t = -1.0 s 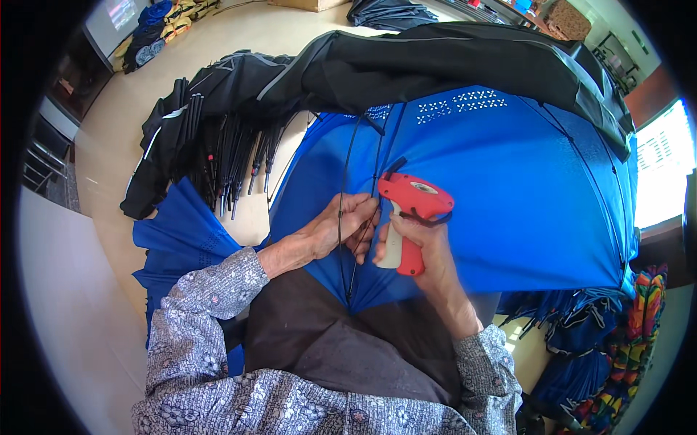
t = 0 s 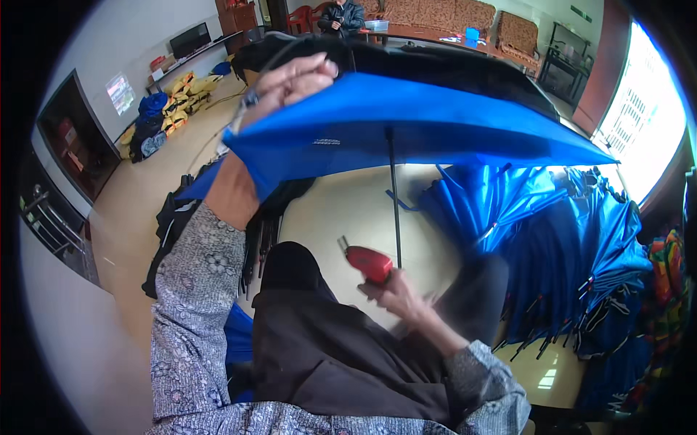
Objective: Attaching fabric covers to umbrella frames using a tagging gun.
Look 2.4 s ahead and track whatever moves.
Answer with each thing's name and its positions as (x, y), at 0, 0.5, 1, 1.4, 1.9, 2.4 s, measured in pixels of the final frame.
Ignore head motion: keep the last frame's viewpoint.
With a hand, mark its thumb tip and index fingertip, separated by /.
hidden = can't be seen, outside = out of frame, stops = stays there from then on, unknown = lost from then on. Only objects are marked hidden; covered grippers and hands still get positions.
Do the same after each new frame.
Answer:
blue and black umbrella: (397, 122) (367, 101) (324, 84) (294, 51) (365, 120) (367, 184)
red tagging gun: (369, 264) (377, 247) (375, 236) (362, 243) (430, 225) (432, 236)
left hand: (309, 65)/(321, 80) (158, 49)/(165, 56) (275, 133)/(274, 142) (309, 70)/(306, 84) (378, 274)/(382, 279) (402, 292)/(411, 303)
right hand: (361, 289)/(368, 286) (366, 263)/(369, 260) (355, 253)/(361, 244) (348, 268)/(353, 244) (399, 258)/(397, 218) (418, 237)/(418, 221)

